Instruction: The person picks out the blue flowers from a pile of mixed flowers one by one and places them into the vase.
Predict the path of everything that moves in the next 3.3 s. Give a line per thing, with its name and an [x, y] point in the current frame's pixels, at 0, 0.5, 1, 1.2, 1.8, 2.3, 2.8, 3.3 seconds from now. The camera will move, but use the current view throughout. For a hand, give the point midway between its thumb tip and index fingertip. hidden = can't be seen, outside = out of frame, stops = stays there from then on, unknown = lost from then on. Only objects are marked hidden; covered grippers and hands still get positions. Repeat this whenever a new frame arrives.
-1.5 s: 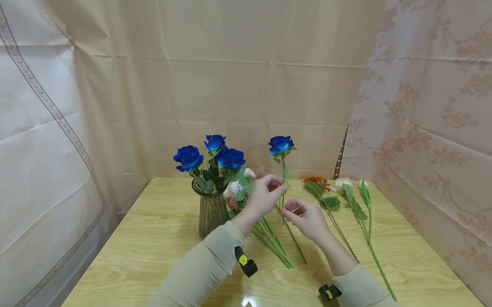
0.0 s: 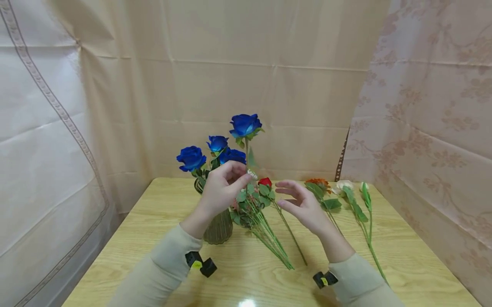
blue rose with green stem: [247, 140] [224, 130] [210, 119] [207, 116] [202, 107] [209, 117] [212, 135] hidden
left hand: [250, 175] [230, 164] [218, 153] [217, 150] [213, 141] [215, 151] [216, 166] unknown
right hand: [279, 193] [270, 191] [262, 189] [260, 186] [256, 171] [258, 166] [257, 170] unknown

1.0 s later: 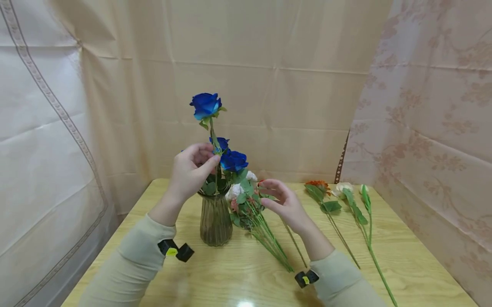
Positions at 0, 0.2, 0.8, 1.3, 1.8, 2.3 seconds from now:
blue rose with green stem: [211, 120] [208, 117] [203, 108] [210, 118] [213, 136] hidden
left hand: [219, 154] [217, 151] [213, 143] [216, 152] [216, 168] unknown
right hand: [263, 191] [261, 188] [257, 172] [259, 167] [258, 172] unknown

